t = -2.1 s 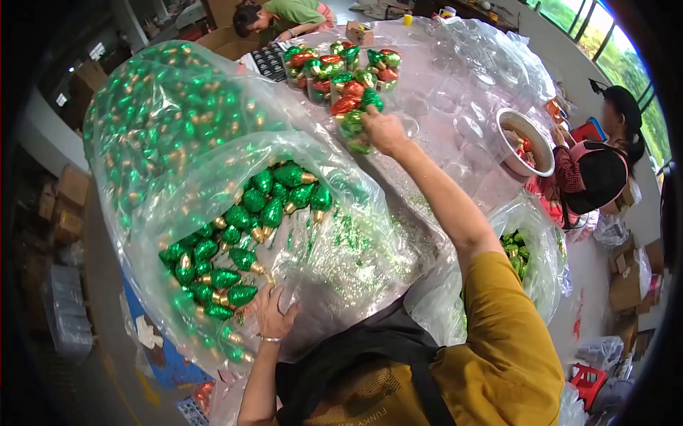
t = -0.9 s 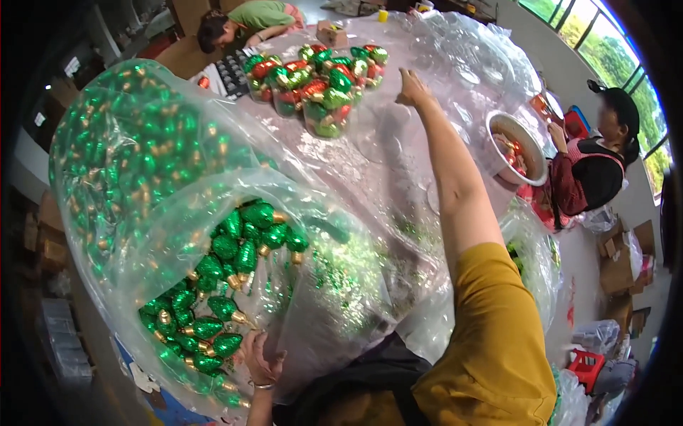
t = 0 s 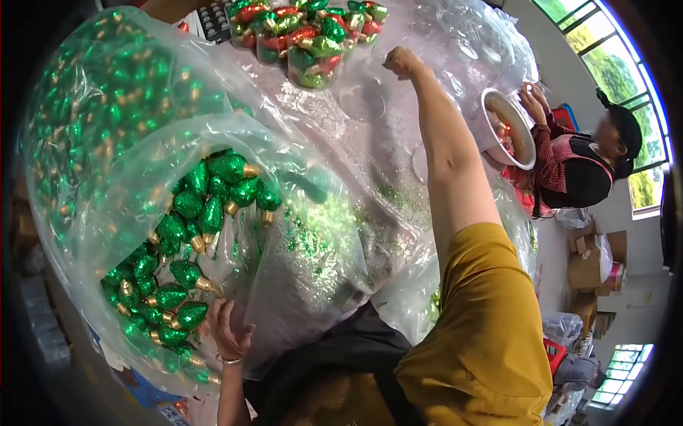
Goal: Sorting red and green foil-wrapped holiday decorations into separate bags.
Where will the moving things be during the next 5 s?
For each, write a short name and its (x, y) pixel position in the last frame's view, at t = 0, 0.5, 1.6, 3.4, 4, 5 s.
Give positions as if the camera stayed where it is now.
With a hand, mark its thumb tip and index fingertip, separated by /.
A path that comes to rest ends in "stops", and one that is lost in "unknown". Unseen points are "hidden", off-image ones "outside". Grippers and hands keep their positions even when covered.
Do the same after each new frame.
clear plastic tub: (368, 87) (352, 279) (255, 338) (251, 309) stops
lime green bulb ornament: hidden hidden hidden (383, 273) (270, 410) (260, 392)
left hand: (257, 325)/(230, 302) (250, 328)/(229, 308) (268, 376)/(265, 375) outside/(250, 425) (224, 390)/(230, 386) unknown
right hand: (383, 70)/(389, 65) (377, 260)/(372, 253) (395, 152)/(405, 130) (370, 263)/(358, 258) (254, 407)/(255, 406) (256, 418)/(235, 403)

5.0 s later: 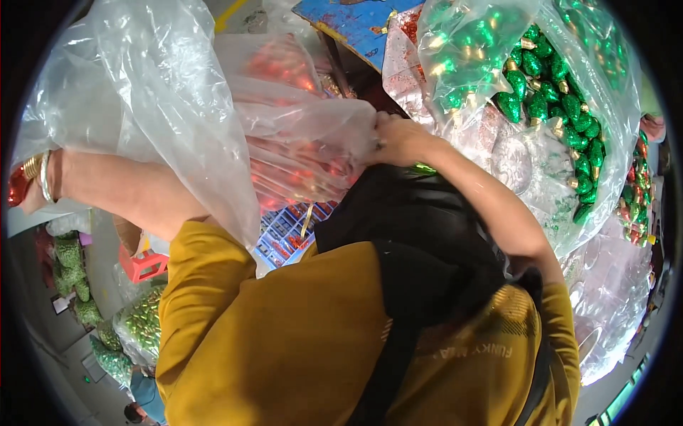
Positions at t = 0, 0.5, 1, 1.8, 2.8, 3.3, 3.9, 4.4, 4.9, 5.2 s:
lime green bulb ornament: (425, 167) (375, 100) (368, 84) hidden hidden (432, 173) (587, 229) (535, 179) stops
red bulb ornament: hidden (50, 138) (175, 53) (268, 107) (263, 101) (334, 91) (524, 111) (569, 147) (600, 180) (550, 188)
dark green bulb ornament: hidden hidden hidden hidden hidden hidden (542, 123) (523, 86) (610, 182) (560, 186)
plastic bag of red ornaments: (245, 149) (245, 132) (276, 156) (290, 164) (293, 150) (290, 161) (314, 117) stops
right hand: (371, 158)/(380, 129) (346, 49)/(343, 58) (351, 43)/(349, 50) (340, 151)/(325, 148) (363, 151)/(359, 143) (426, 151)/(424, 151) (605, 238)/(614, 225) (580, 170)/(591, 160) (564, 195)/(562, 192) (563, 196)/(561, 196)

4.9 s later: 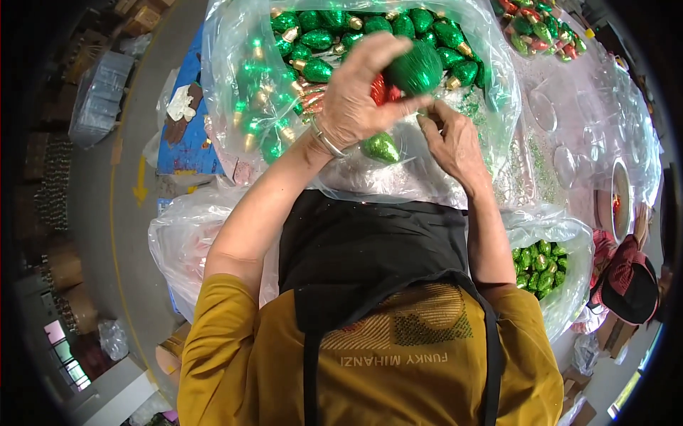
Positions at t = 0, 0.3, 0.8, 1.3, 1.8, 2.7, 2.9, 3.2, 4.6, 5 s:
clear plastic tub: (386, 141) (384, 139) (375, 155) (379, 159) (380, 170) (372, 179) (376, 180) (382, 182) (369, 179) (371, 162)
lime green bulb ornament: (381, 148) (381, 148) (381, 148) (381, 148) (361, 142) hidden hidden hidden (373, 162) (371, 142)
red bulb ornament: (382, 92) (370, 149) (352, 182) stops
dark green bulb ornament: (414, 68) (395, 127) (380, 182) stops
plastic bag of dark green ornaments: (357, 48) (357, 48) (357, 48) (357, 48) (357, 48) (357, 48) (357, 48) (357, 48) (357, 48) (344, 28)
left hand: (416, 91)/(398, 33) (387, 148)/(402, 100) (334, 160)/(337, 152) (335, 159)/(336, 156) (339, 160)/(341, 155) (317, 188)/(345, 130) (326, 192)/(351, 140) (347, 196)/(346, 168) (328, 124)/(322, 92) (265, 80)/(230, 71)
right hand: (426, 119)/(428, 115) (424, 122)/(429, 121) (423, 139)/(423, 129) (418, 126)/(420, 118) (386, 161)/(385, 155) (354, 177)/(357, 167) (353, 181)/(350, 173) (345, 182)/(342, 176) (391, 208)/(383, 198) (379, 62)/(378, 50)

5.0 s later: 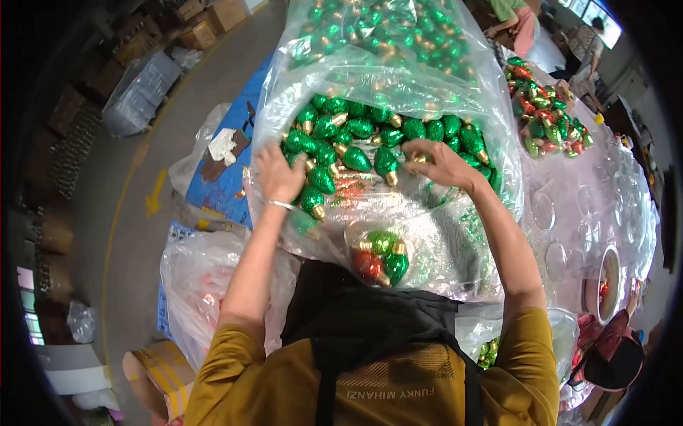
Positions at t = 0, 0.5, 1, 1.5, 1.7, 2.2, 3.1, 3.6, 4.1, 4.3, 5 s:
clear plastic tub: (379, 258) (379, 258) (379, 258) (379, 258) (379, 258) (381, 247) (381, 243) (388, 261) stops
red bulb ornament: (368, 266) (368, 266) (368, 266) (368, 266) (368, 266) (373, 263) (381, 258) (372, 264) stops
plastic bag of dark green ornaments: (379, 122) (372, 123) (377, 144) (390, 166) (391, 180) (390, 186) stops
lime green bulb ornament: hidden hidden hidden hidden hidden hidden hidden hidden hidden (461, 345) (419, 304)
red bulb ornament: hidden hidden hidden hidden hidden hidden hidden hidden hidden (228, 313) (395, 254)
left hand: (303, 157)/(273, 140) (310, 131)/(295, 117) (321, 92)/(303, 79) (357, 120)/(358, 114) (380, 143)/(382, 125) (372, 252)/(381, 238) (384, 264)/(388, 259) (247, 242)/(248, 235) (228, 304)/(218, 305) (238, 317)/(224, 306) (375, 253)/(396, 235)
right hand: (406, 167)/(406, 154) (400, 94)/(408, 74) (416, 88)/(419, 85) (407, 109)/(408, 99) (408, 131)/(403, 118) (464, 234)/(469, 220) (530, 314)/(533, 313) (500, 352)/(513, 347) (487, 315)/(483, 316) (459, 339)/(459, 338) (423, 304)/(424, 288)

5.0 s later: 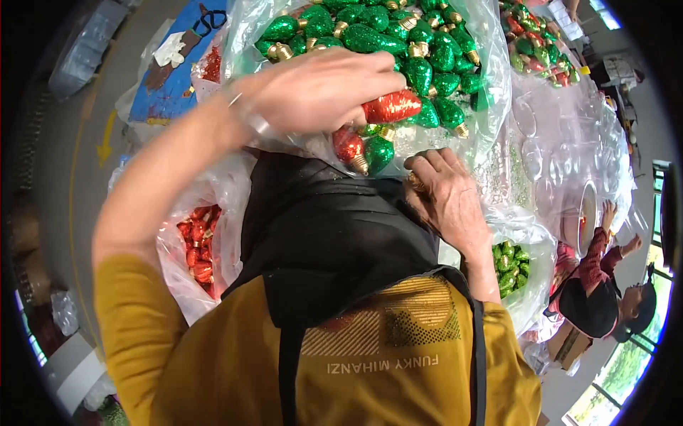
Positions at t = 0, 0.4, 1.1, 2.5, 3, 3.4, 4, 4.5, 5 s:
clear plastic tub: (368, 144) (373, 140) (378, 140) (390, 144) (398, 138) (388, 145) (381, 149) (390, 153) (393, 147)
lime green bulb ornament: (416, 183) (417, 179) (456, 146) (391, 161) stops
red bulb ornament: (391, 106) (394, 129) (391, 130) (396, 106) (399, 142) stops
dark green bulb ornament: hidden hidden hidden (448, 106) (451, 111) (466, 122) (388, 120) (374, 127) (370, 124)
left hand: (362, 110)/(388, 90) (370, 127)/(376, 116) (377, 122)/(379, 111) (360, 130)/(365, 113) (382, 173)/(401, 144) (357, 151)/(374, 127) (354, 148)/(361, 131) (360, 151)/(364, 136) (358, 145)/(363, 134)
right hand: (418, 187)/(419, 165) (418, 184)/(419, 168) (456, 123)/(457, 110) (385, 142)/(380, 138) (434, 134)/(449, 132) (453, 138)/(464, 115) (391, 137)/(386, 102) (384, 105)/(395, 105) (377, 135)/(376, 118)

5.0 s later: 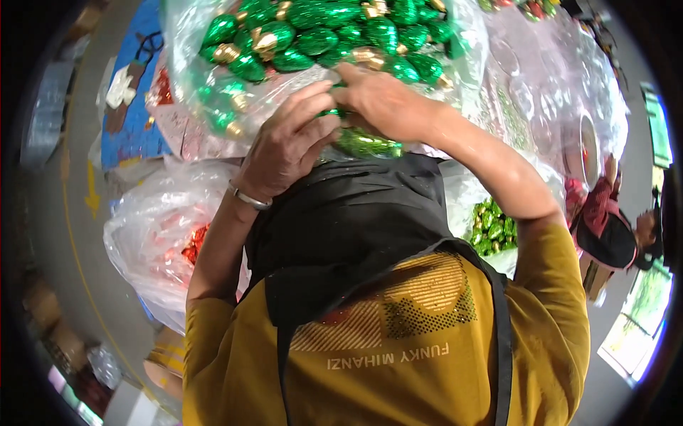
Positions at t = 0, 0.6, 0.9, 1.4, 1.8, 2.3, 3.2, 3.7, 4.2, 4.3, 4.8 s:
clear plastic tub: (368, 122) (364, 118) (343, 115) (359, 131) (352, 125) (352, 125) (352, 125) (349, 140) (338, 138) (338, 137) (338, 143)
lime green bulb ornament: hidden hidden hidden hidden (514, 193) (437, 58) (433, 74) (429, 88) (414, 76) (419, 86) (393, 120)
red bulb ornament: hidden hidden hidden hidden hidden (208, 236) (337, 137) (323, 127) (308, 120) (307, 119) (303, 122)
dark green bulb ornament: hidden hidden hidden hidden (400, 69) (400, 69) (381, 53) (351, 85) (363, 92) (372, 114) (357, 146)
left hand: (330, 132)/(331, 120) (347, 113)/(352, 99) (316, 120)/(343, 86) (327, 131)/(357, 94) (172, 239)/(176, 242) (214, 239)/(197, 238) (315, 136)/(364, 112) (313, 170)/(340, 139) (309, 163)/(328, 137) (311, 168)/(328, 139) (321, 181)/(336, 131)
right hand: (348, 114)/(341, 97) (382, 117)/(382, 114) (439, 147)/(443, 132) (487, 209)/(502, 198) (523, 194)/(511, 175) (412, 56)/(417, 47) (373, 61)/(371, 60) (400, 92)/(397, 63) (403, 83)/(388, 57) (408, 92)/(389, 68) (385, 118)/(369, 107)

